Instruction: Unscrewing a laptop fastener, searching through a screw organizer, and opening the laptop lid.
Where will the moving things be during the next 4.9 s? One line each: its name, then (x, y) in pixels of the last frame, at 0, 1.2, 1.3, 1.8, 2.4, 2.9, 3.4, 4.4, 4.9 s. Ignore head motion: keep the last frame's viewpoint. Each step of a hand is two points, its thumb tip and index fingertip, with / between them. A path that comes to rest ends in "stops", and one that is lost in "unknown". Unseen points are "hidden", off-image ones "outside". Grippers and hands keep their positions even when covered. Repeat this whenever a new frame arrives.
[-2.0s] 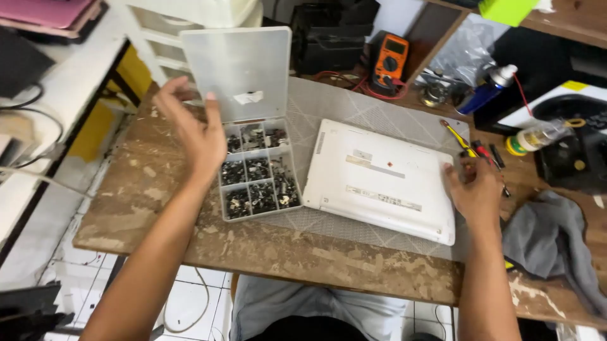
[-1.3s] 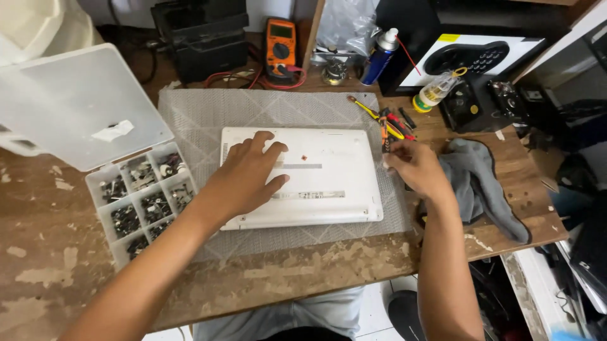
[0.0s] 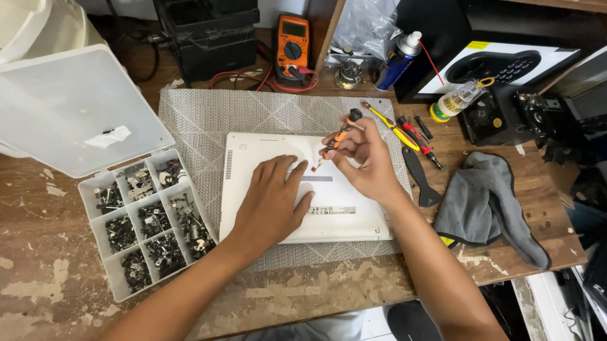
orange and black precision screwdriver: (338, 138) (330, 148) (327, 147) (326, 143) (328, 145) (249, 163) (217, 160) (222, 170) (219, 171)
left hand: (308, 195)/(305, 165) (309, 194)/(306, 172) (309, 195)/(306, 172) (309, 195)/(305, 172) (307, 196)/(305, 173) (125, 194)/(136, 189) (155, 214)/(164, 221) (161, 232)/(167, 229) (155, 238)/(171, 226)
right hand: (332, 155)/(342, 119) (319, 158)/(343, 133) (315, 161)/(339, 135) (313, 158)/(340, 129) (315, 160)/(344, 128) (240, 181)/(263, 117) (209, 180)/(241, 124) (215, 193)/(245, 143) (210, 195)/(238, 146)

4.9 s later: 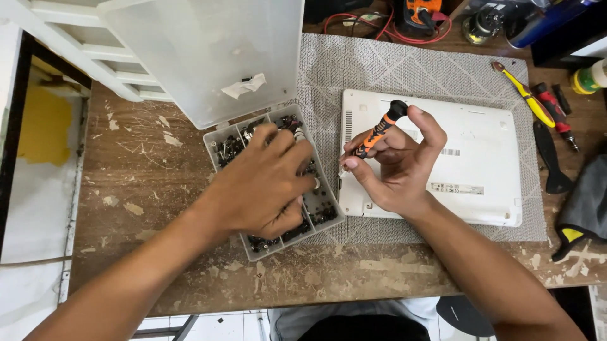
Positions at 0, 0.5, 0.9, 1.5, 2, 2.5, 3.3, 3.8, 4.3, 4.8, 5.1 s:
orange and black precision screwdriver: (375, 135) (376, 136) (374, 137) (375, 137) (374, 136) (404, 133) (480, 117) (507, 112) (501, 107) (497, 110) (499, 113)
left hand: (296, 202)/(298, 189) (312, 213)/(308, 202) (304, 196)/(305, 173) (303, 201)/(297, 188) (301, 188)/(303, 173) (298, 188)/(324, 174) (441, 129)/(470, 104) (552, 95)/(569, 79) (539, 108)/(586, 74) (538, 116)/(548, 77) (526, 107)/(557, 77)
right hand: (350, 160)/(415, 107) (348, 164)/(407, 118) (350, 163)/(407, 116) (349, 163)/(406, 117) (348, 162)/(407, 114) (373, 152)/(455, 105) (453, 125)/(508, 96) (450, 125)/(506, 94) (462, 131)/(492, 96) (466, 131)/(495, 96) (464, 132)/(504, 89)

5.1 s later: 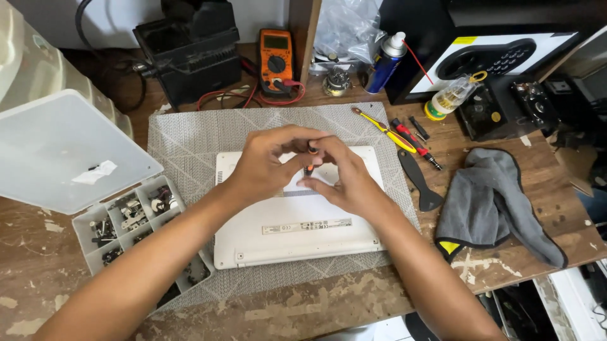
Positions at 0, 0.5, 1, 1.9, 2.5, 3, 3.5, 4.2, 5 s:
left hand: (320, 157)/(326, 133) (321, 165)/(327, 139) (315, 160)/(328, 131) (317, 163)/(337, 132) (327, 168)/(327, 141) (327, 167)/(330, 136) (321, 164)/(333, 156) (313, 158)/(317, 144) (315, 165)/(324, 151)
right hand: (304, 179)/(312, 143) (312, 181)/(313, 150) (315, 179)/(314, 145) (319, 177)/(321, 145) (307, 181)/(317, 143) (314, 178)/(322, 141) (311, 179)/(319, 153) (312, 172)/(303, 173) (317, 181)/(309, 175)

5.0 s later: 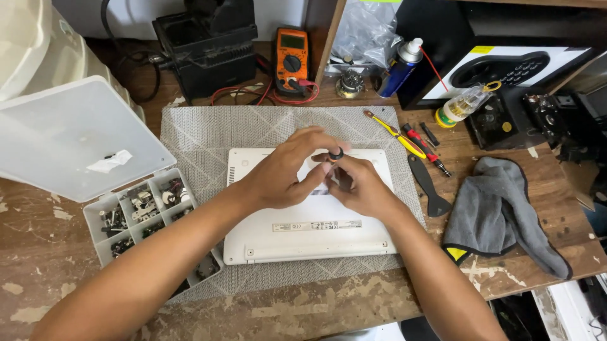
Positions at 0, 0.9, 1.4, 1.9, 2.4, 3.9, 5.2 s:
orange and black precision screwdriver: (330, 165) (332, 167) (310, 145) (303, 138) (310, 147) (218, 211) (228, 205)
left hand: (334, 165)/(344, 151) (337, 169)/(343, 157) (315, 133)/(300, 117) (304, 122)/(286, 109) (315, 130)/(295, 109) (160, 261)/(187, 213) (116, 263)/(165, 209)
right hand: (329, 181)/(323, 175) (325, 186)/(328, 178) (325, 188)/(314, 157) (329, 176)/(329, 151) (346, 160)/(344, 145) (208, 219)/(212, 204) (215, 216)/(225, 194)

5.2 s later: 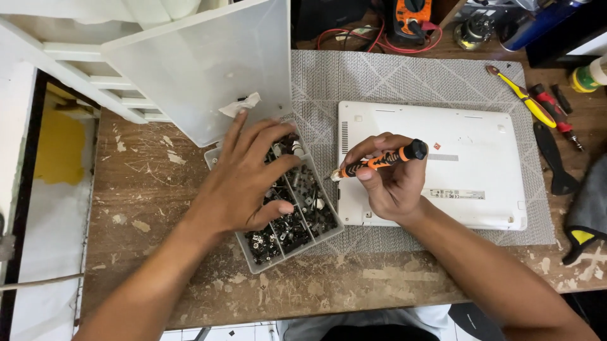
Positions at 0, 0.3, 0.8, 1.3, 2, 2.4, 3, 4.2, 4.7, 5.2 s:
orange and black precision screwdriver: (380, 161) (378, 163) (378, 163) (375, 162) (369, 160) (370, 161) (372, 161) (370, 161) (371, 160) (352, 159)
left hand: (288, 213)/(304, 160) (303, 212)/(301, 173) (279, 196)/(300, 157) (268, 202)/(268, 191) (303, 217)/(312, 187) (259, 190)/(274, 177) (273, 190)/(277, 189) (253, 201)/(252, 207) (267, 203)/(279, 210) (248, 168)/(269, 162)
right hand: (363, 171)/(378, 148) (361, 171)/(376, 149) (361, 172)/(375, 150) (359, 171)/(378, 150) (355, 168)/(373, 146) (356, 169)/(374, 147) (357, 170)/(379, 148) (357, 171)/(376, 147) (357, 171)/(376, 147) (337, 168)/(349, 153)

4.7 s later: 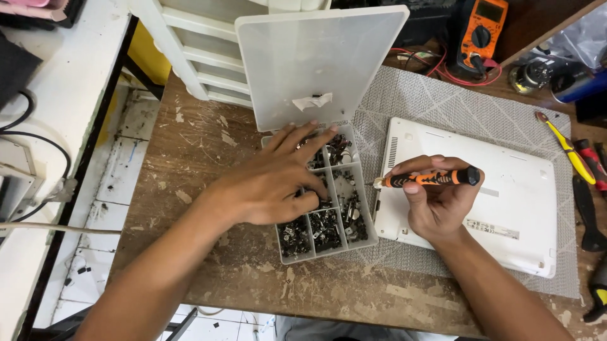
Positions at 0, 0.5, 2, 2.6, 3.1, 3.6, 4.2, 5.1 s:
orange and black precision screwdriver: (427, 178) (411, 173) (383, 152) (388, 152) (402, 158) stops
left hand: (318, 199)/(322, 208) (308, 162)/(323, 160) (336, 196)/(350, 164) (335, 192)/(341, 173) (310, 179)/(328, 174) (307, 196)/(313, 201) (307, 198)/(303, 200) (319, 212)/(302, 212)
right hand: (410, 185)/(435, 167) (394, 179)/(410, 167) (386, 146)/(391, 140) (387, 151)/(395, 142) (397, 157)/(414, 146) (398, 158)/(415, 149) (396, 158)/(412, 149) (393, 162)/(407, 151)

